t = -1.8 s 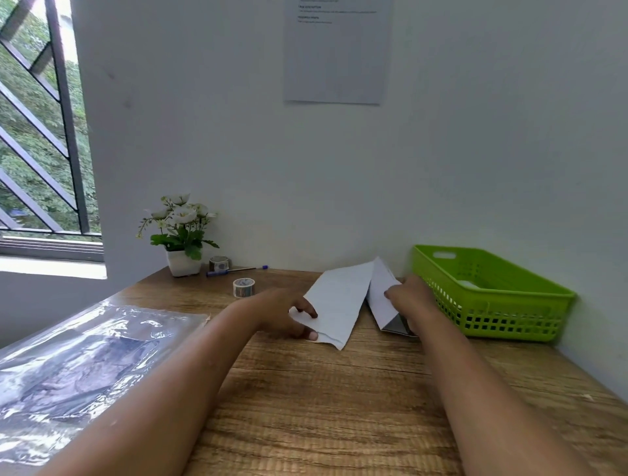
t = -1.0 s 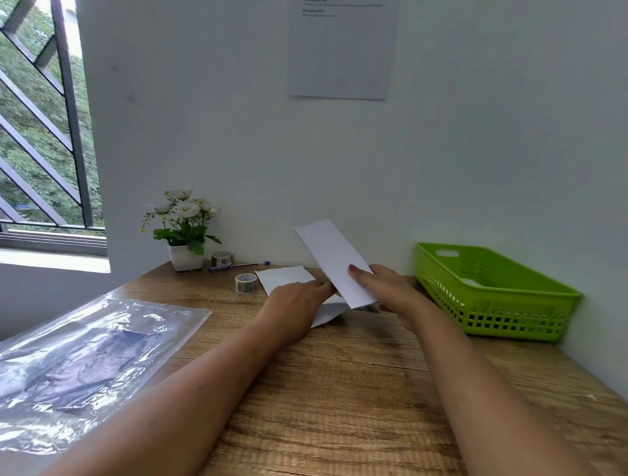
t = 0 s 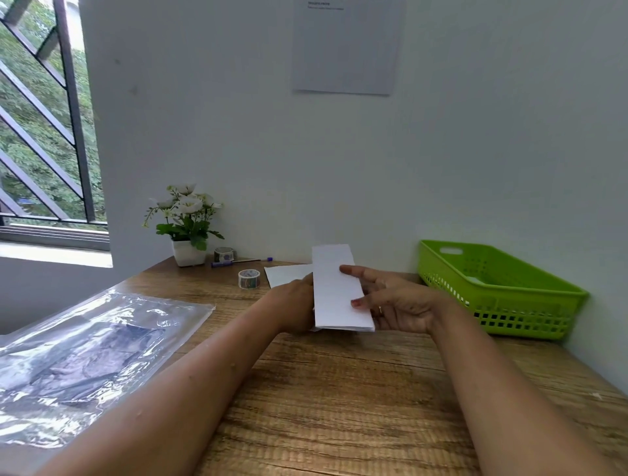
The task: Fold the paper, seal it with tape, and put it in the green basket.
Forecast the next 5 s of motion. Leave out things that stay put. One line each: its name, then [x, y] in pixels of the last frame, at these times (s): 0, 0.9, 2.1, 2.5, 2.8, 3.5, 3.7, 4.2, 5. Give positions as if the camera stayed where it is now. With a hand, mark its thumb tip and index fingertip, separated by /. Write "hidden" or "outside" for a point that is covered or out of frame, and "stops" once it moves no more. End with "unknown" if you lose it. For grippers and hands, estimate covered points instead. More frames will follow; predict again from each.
white envelope: [297, 281] [309, 290] [314, 282] [319, 280] [335, 288] [331, 290] stops
folded white paper: [339, 288] [374, 314] [352, 304] [351, 287] hidden hidden hidden hidden hidden
left hand: [315, 319]/[329, 280] [316, 305]/[324, 300] [313, 282]/[334, 283] [318, 281]/[339, 280] [328, 285]/[347, 285] [327, 316]/[338, 310] [334, 328]/[334, 316] [330, 321]/[329, 315] [315, 321]/[325, 321]
right hand: [350, 304]/[337, 273] [397, 325]/[370, 317] [371, 322]/[361, 309] [357, 296]/[362, 288] [350, 290]/[365, 277] [345, 329]/[345, 314] [348, 332]/[345, 317] [338, 320]/[343, 316] [383, 326]/[380, 322]

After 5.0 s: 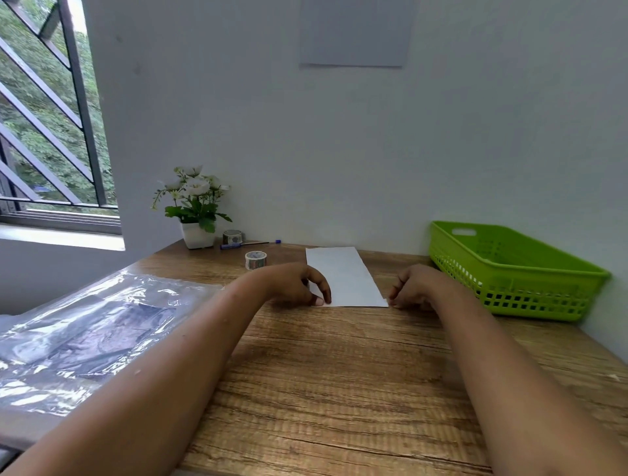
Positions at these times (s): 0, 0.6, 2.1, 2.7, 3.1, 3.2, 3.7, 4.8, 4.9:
white envelope: [341, 274] [341, 273] [340, 262] [344, 251] [345, 247] [347, 244] [367, 236] [341, 278] [342, 284]
left hand: [323, 302]/[333, 302] [324, 301]/[333, 300] [335, 253]/[332, 260] [315, 243]/[324, 240] [335, 240]/[340, 238] [329, 237]/[335, 234] [290, 214]/[296, 203] [280, 261]/[279, 257] [281, 269]/[275, 264]
right hand: [391, 306]/[389, 302] [375, 304]/[389, 305] [352, 260]/[352, 257] [372, 230]/[371, 234] [351, 239]/[346, 234] [361, 231]/[354, 230] [378, 225]/[379, 229] [398, 279]/[400, 271] [395, 286]/[408, 274]

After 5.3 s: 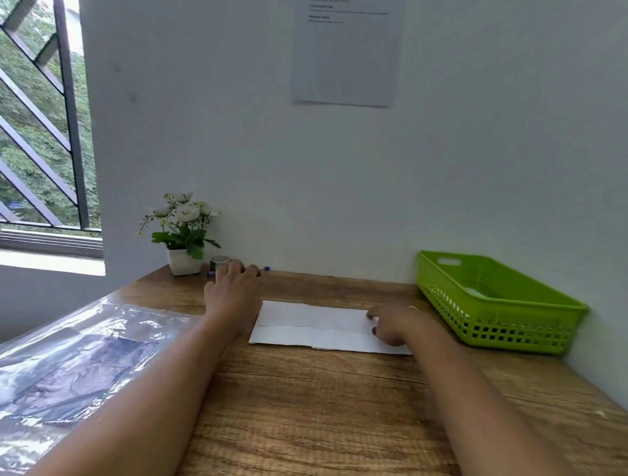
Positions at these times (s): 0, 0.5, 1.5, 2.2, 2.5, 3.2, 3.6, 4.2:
white envelope: [331, 327] [336, 329] [336, 329] [336, 329] [336, 329] [336, 329] [330, 325] [312, 349]
small patterned tape roll: hidden [273, 278] [335, 278] [325, 283] [295, 282] [246, 293] stops
small piece of patterned tape: hidden hidden hidden [340, 276] [350, 273] [344, 286] [376, 292] [378, 320]
left hand: [255, 292]/[254, 272] [279, 280]/[275, 276] [341, 288]/[340, 280] [330, 284]/[330, 289] [299, 284]/[295, 290] [323, 284]/[326, 270] [355, 332]/[359, 294] [355, 344]/[351, 339]
right hand: [379, 325]/[369, 313] [356, 302]/[351, 289] [345, 268]/[343, 269] [350, 268]/[346, 270] [356, 268]/[354, 267] [356, 277]/[346, 275] [385, 285]/[375, 283] [381, 311]/[373, 315]

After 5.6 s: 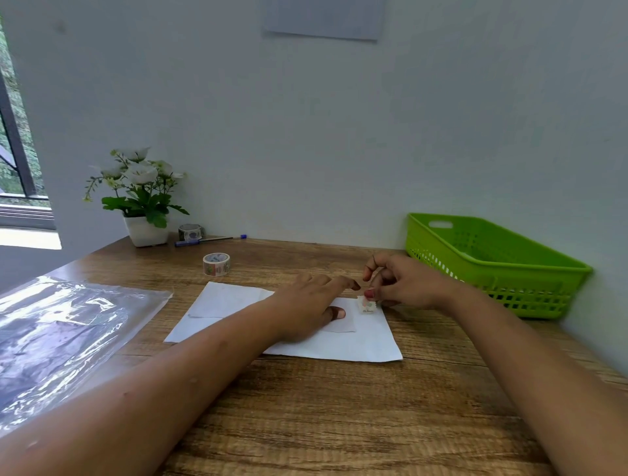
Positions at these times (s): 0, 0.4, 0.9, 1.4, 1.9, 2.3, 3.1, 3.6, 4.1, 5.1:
small piece of patterned tape: [367, 304] [367, 305] [365, 306] [366, 306] [367, 305] [361, 305] [366, 309] [366, 309] [359, 303] [346, 291]
left hand: [343, 309]/[354, 281] [343, 309]/[358, 289] [343, 307]/[360, 298] [344, 306]/[361, 296] [342, 308]/[363, 299] [351, 302]/[358, 301] [363, 302]/[356, 300] [367, 314]/[359, 301] [366, 321]/[349, 297] [324, 302]/[280, 290]
right hand: [364, 296]/[362, 283] [364, 299]/[360, 286] [360, 303]/[360, 290] [365, 304]/[371, 294] [368, 300]/[371, 293] [366, 307]/[368, 292] [375, 322]/[368, 294] [359, 298]/[370, 294] [352, 312]/[366, 290] [365, 310]/[367, 283]

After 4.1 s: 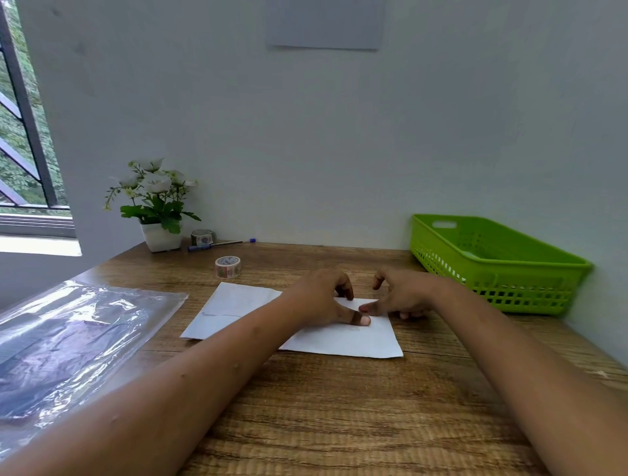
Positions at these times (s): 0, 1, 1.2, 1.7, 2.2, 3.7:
white envelope: [294, 320] [297, 321] [304, 332] [310, 280] [340, 266] [490, 222]
small piece of patterned tape: [364, 301] [351, 291] [333, 282] [294, 213] [312, 219] [452, 215]
left hand: [371, 319]/[354, 296] [331, 301]/[289, 291] [322, 295]/[283, 300] [278, 226]/[284, 243] [329, 264]/[314, 252] [522, 244]/[484, 250]
right hand: [358, 310]/[371, 290] [370, 308]/[372, 283] [382, 298]/[393, 288] [335, 273]/[346, 292] [363, 269]/[362, 264] [530, 257]/[520, 255]

